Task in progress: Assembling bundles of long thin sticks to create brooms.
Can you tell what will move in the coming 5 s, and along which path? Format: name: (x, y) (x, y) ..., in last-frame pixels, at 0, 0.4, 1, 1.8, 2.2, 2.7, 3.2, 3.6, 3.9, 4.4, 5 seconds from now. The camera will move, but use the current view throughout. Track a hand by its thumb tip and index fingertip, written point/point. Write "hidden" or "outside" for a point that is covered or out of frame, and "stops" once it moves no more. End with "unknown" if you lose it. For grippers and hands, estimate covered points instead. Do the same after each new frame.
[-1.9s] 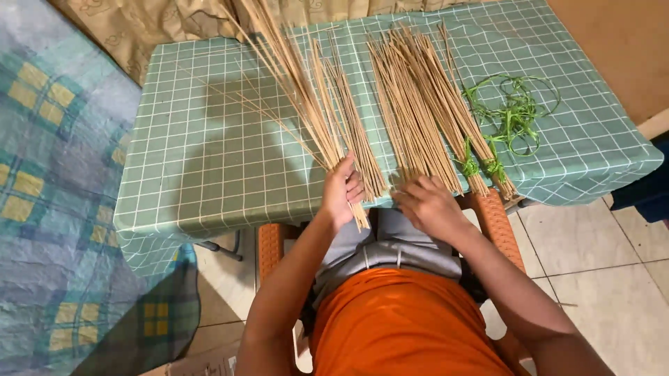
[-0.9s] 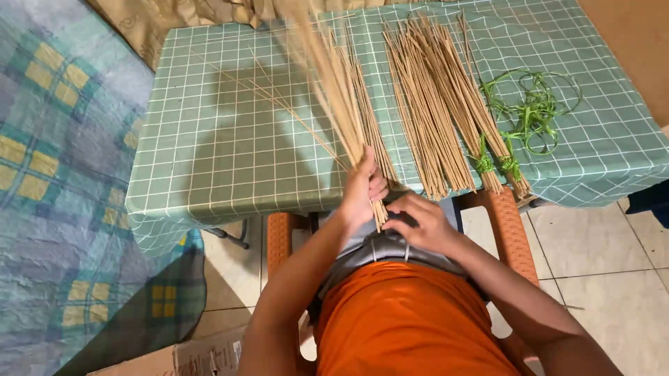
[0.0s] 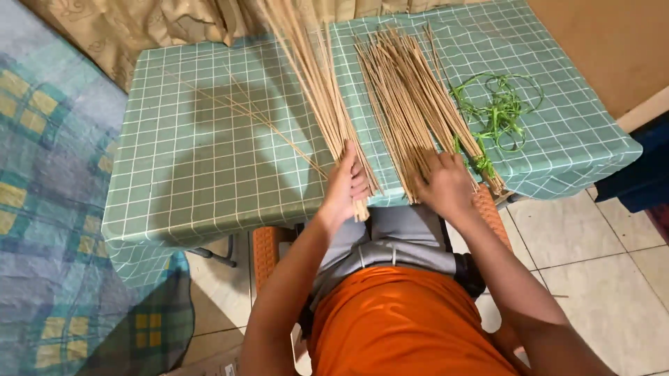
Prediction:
bundle of long thin sticks: (327, 110) (322, 113) (309, 110) (300, 111) (303, 109) (304, 111) (317, 113) (311, 115) (301, 116) (285, 121) (276, 122)
small bunch of thin sticks: (353, 141) (353, 141) (353, 141) (353, 141) (346, 130) (351, 128) (339, 136) hidden hidden hidden hidden
left hand: (349, 140)/(351, 173) (339, 144)/(350, 174) (351, 131)/(364, 156) (328, 139)/(327, 170) (340, 147)/(333, 173) (348, 153)/(344, 174) (357, 151)/(371, 163) (336, 150)/(358, 170) (341, 148)/(352, 169) (354, 158)/(354, 177) (356, 155)/(357, 178)
right hand: (412, 174)/(425, 155) (428, 155)/(426, 161) (375, 200)/(374, 203) (366, 211)/(355, 187) (377, 195)/(379, 191) (387, 189)/(388, 192) (367, 221)/(369, 223) (362, 223)/(365, 224) (361, 225)/(365, 227) (360, 212)/(356, 199) (358, 204)/(361, 164)

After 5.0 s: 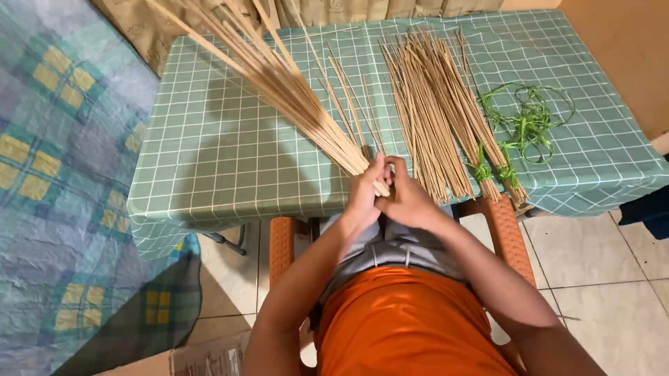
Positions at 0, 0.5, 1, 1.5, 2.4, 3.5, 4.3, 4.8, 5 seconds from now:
bundle of long thin sticks: (303, 115) (291, 148) (308, 131) (298, 133) (297, 140) (332, 114) (339, 114) (341, 120) (333, 121)
left hand: (379, 154)/(379, 178) (387, 164)/(393, 172) (368, 167)/(372, 177) (370, 160)/(377, 167) (366, 153)/(367, 162) (357, 145)/(355, 163) (370, 146)/(371, 169) (368, 146)/(362, 173) (360, 139)/(353, 165)
right hand: (377, 203)/(383, 164) (406, 194)/(406, 178) (410, 177)/(424, 184) (423, 156)/(425, 155) (403, 167)/(393, 173) (396, 199)/(395, 195) (374, 234)/(374, 234) (373, 233)/(371, 202) (388, 216)/(380, 194)

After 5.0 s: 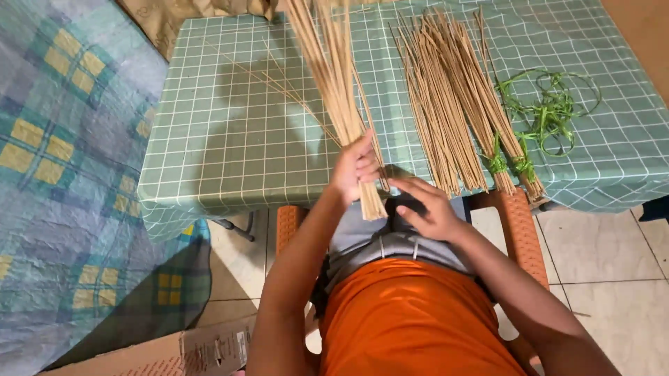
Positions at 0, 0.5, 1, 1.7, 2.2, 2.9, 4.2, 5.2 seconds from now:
bundle of long thin sticks: (343, 108) (330, 105) (347, 106) (341, 107) (309, 118) (356, 100) (324, 106) (356, 97)
few loose thin sticks: (368, 117) (375, 120) (369, 140) hidden hidden hidden hidden hidden
left hand: (371, 127)/(362, 153) (364, 127)/(355, 153) (386, 139)/(387, 155) (373, 129)/(369, 158) (374, 141)/(376, 167) (380, 134)/(379, 160) (364, 129)/(365, 151) (377, 135)/(377, 163)
right hand: (397, 207)/(390, 184) (405, 185)/(404, 186) (389, 219)/(392, 222) (385, 228)/(387, 180) (413, 185)/(404, 172) (382, 185)/(386, 165) (395, 225)/(394, 211) (473, 157)/(472, 156)

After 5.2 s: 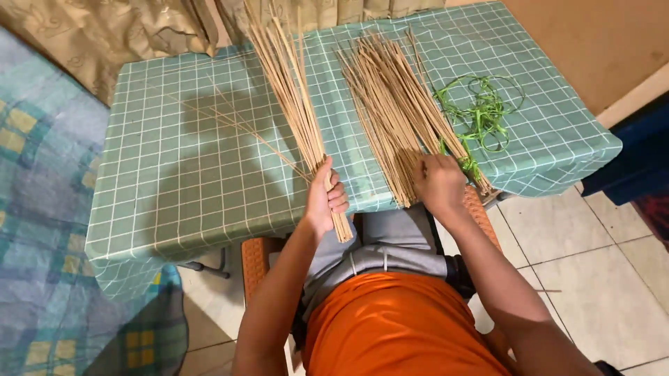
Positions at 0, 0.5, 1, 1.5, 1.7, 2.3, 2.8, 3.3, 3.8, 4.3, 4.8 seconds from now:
bundle of long thin sticks: (303, 123) (306, 128) (304, 128) (302, 131) (308, 130) (293, 125) (295, 127) (306, 127) (298, 131) (302, 132) (284, 129)
left hand: (329, 157)/(334, 183) (339, 156)/(351, 171) (337, 156)/(344, 179) (342, 159)/(335, 185) (349, 162)/(337, 186) (342, 168)/(329, 175) (330, 156)/(332, 177) (350, 163)/(343, 181) (338, 159)/(336, 182) (343, 161)/(337, 187) (328, 157)/(321, 178)
right hand: (423, 163)/(422, 163) (383, 191)/(384, 192) (355, 222)/(352, 217) (358, 257)/(346, 223) (348, 247)/(345, 222) (389, 192)/(410, 189) (405, 188)/(403, 173) (353, 227)/(349, 219) (352, 247)/(352, 222) (365, 262)/(354, 218) (367, 213)/(353, 196)

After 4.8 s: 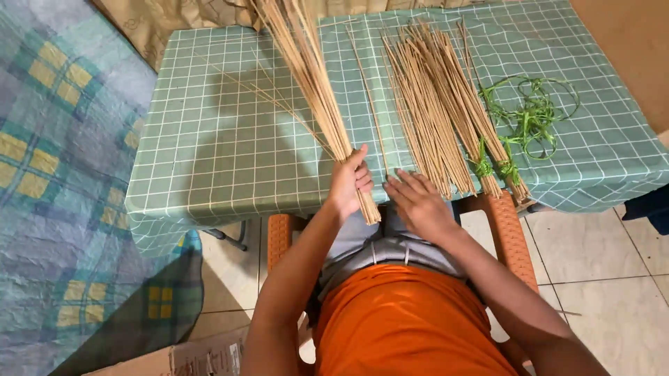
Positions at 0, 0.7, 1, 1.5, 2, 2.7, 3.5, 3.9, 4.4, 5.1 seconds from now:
bundle of long thin sticks: (326, 110) (318, 106) (326, 103) (337, 104) (334, 109) (330, 107) (326, 116) (335, 115) (320, 101) (276, 148)
single thin stick: (369, 100) (385, 113) (352, 151) hidden hidden hidden hidden hidden hidden hidden
left hand: (367, 144)/(356, 164) (364, 146)/(356, 167) (365, 143)/(369, 160) (379, 147)/(373, 171) (375, 150)/(361, 170) (357, 143)/(368, 164) (359, 138)/(360, 163) (373, 145)/(368, 170) (383, 149)/(382, 175) (391, 169)/(395, 173)
right hand: (396, 206)/(385, 186) (404, 204)/(404, 204) (386, 232)/(388, 233) (383, 225)/(382, 217) (425, 182)/(435, 176) (428, 191)/(432, 194) (387, 229)/(391, 208) (385, 241)/(384, 194) (383, 214)/(394, 178) (417, 195)/(411, 165)

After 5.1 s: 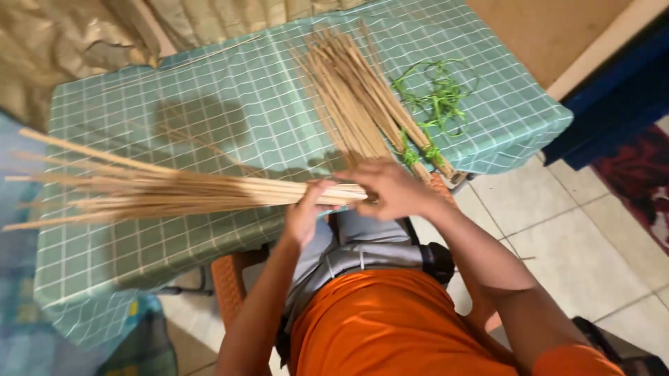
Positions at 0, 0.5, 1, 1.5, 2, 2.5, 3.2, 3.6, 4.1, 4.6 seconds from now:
bundle of long thin sticks: (199, 193) (209, 190) (210, 187) (216, 180) (207, 183) (198, 182) (186, 181) (182, 181) stops
green plastic string: (441, 96) (444, 92) (416, 81) (312, 151) (332, 160) (317, 177) (319, 164) (314, 177) (338, 150) (341, 164)
left hand: (325, 183)/(331, 184) (313, 182)/(319, 183) (312, 181)/(325, 185) (320, 183)/(330, 183) (305, 188)/(317, 188) (300, 188)/(312, 187) (288, 182)/(299, 183) (286, 182)/(295, 183) (272, 182)/(280, 183) (262, 185)/(272, 186)
right hand: (351, 205)/(336, 178) (438, 113)/(437, 111) (415, 48)/(421, 49) (303, 131)/(298, 126) (350, 107)/(359, 96) (329, 157)/(319, 132) (359, 138)/(337, 124) (329, 161)/(328, 161) (403, 117)/(406, 91) (393, 126)/(387, 109)

